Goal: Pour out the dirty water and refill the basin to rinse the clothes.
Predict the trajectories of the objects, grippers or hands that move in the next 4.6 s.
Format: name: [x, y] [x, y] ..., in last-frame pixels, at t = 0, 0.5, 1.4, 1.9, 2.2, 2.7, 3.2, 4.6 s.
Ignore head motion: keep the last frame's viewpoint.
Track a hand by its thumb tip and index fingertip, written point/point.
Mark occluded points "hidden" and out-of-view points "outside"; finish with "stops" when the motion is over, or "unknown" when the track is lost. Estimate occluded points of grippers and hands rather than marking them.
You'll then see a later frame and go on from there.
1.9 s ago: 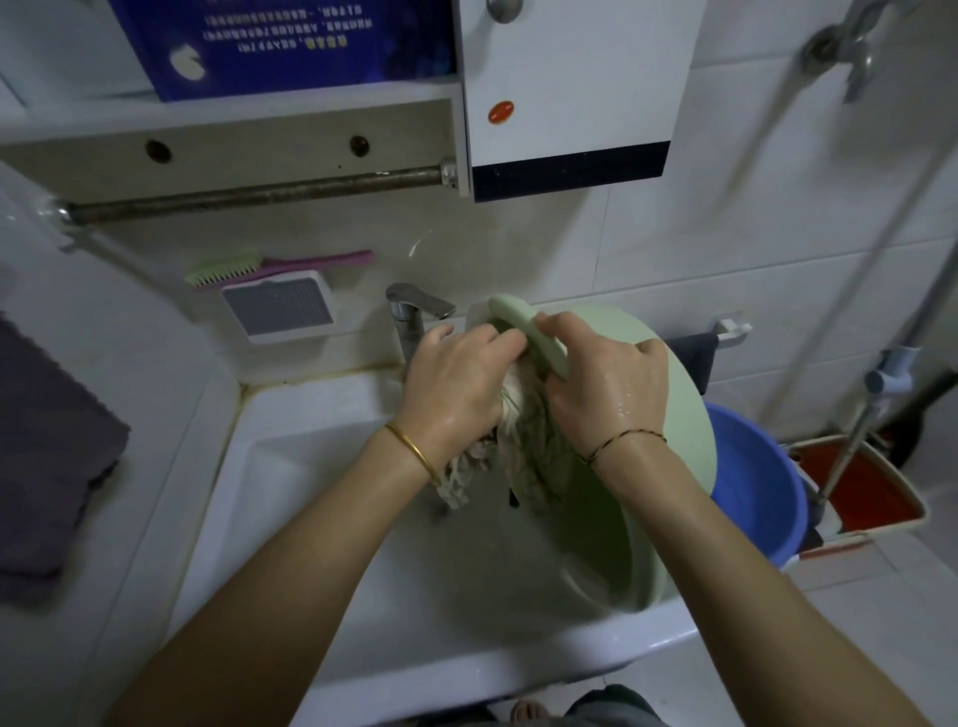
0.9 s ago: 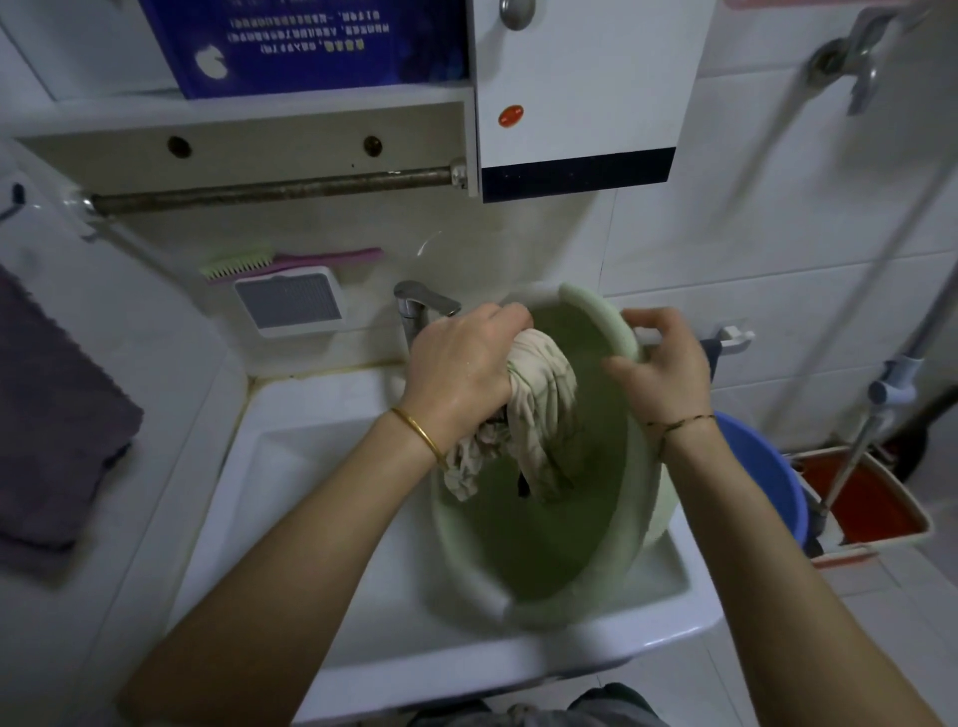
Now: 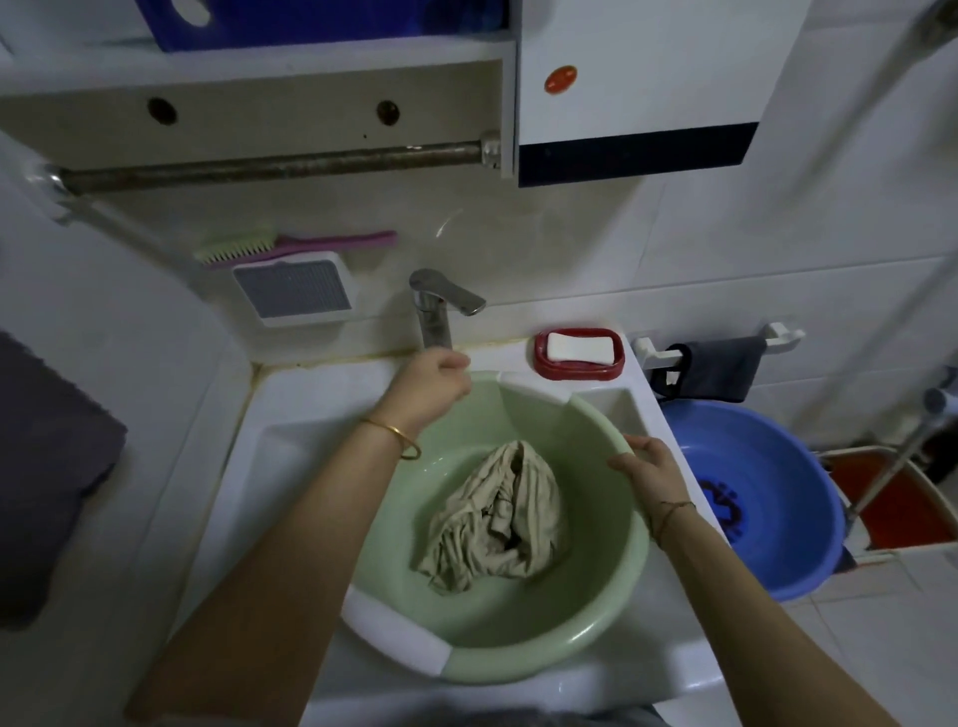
beige patterned garment: [497, 519] [497, 519] [500, 550] [496, 557] [490, 598] [492, 591] [495, 599] [493, 586]
left hand: [468, 388]/[471, 369] [466, 333]/[484, 308] [455, 504]/[455, 504] [475, 528]/[469, 538] [461, 556]/[457, 569] [468, 540]/[464, 525] [484, 555]/[473, 568] [498, 597]/[475, 549]
right hand: [610, 464]/[617, 446] [577, 401]/[578, 379] [527, 538]/[508, 531] [509, 537]/[507, 504] [495, 576]/[489, 570] [498, 571]/[491, 568] [505, 573]/[495, 568] [505, 577]/[516, 522]

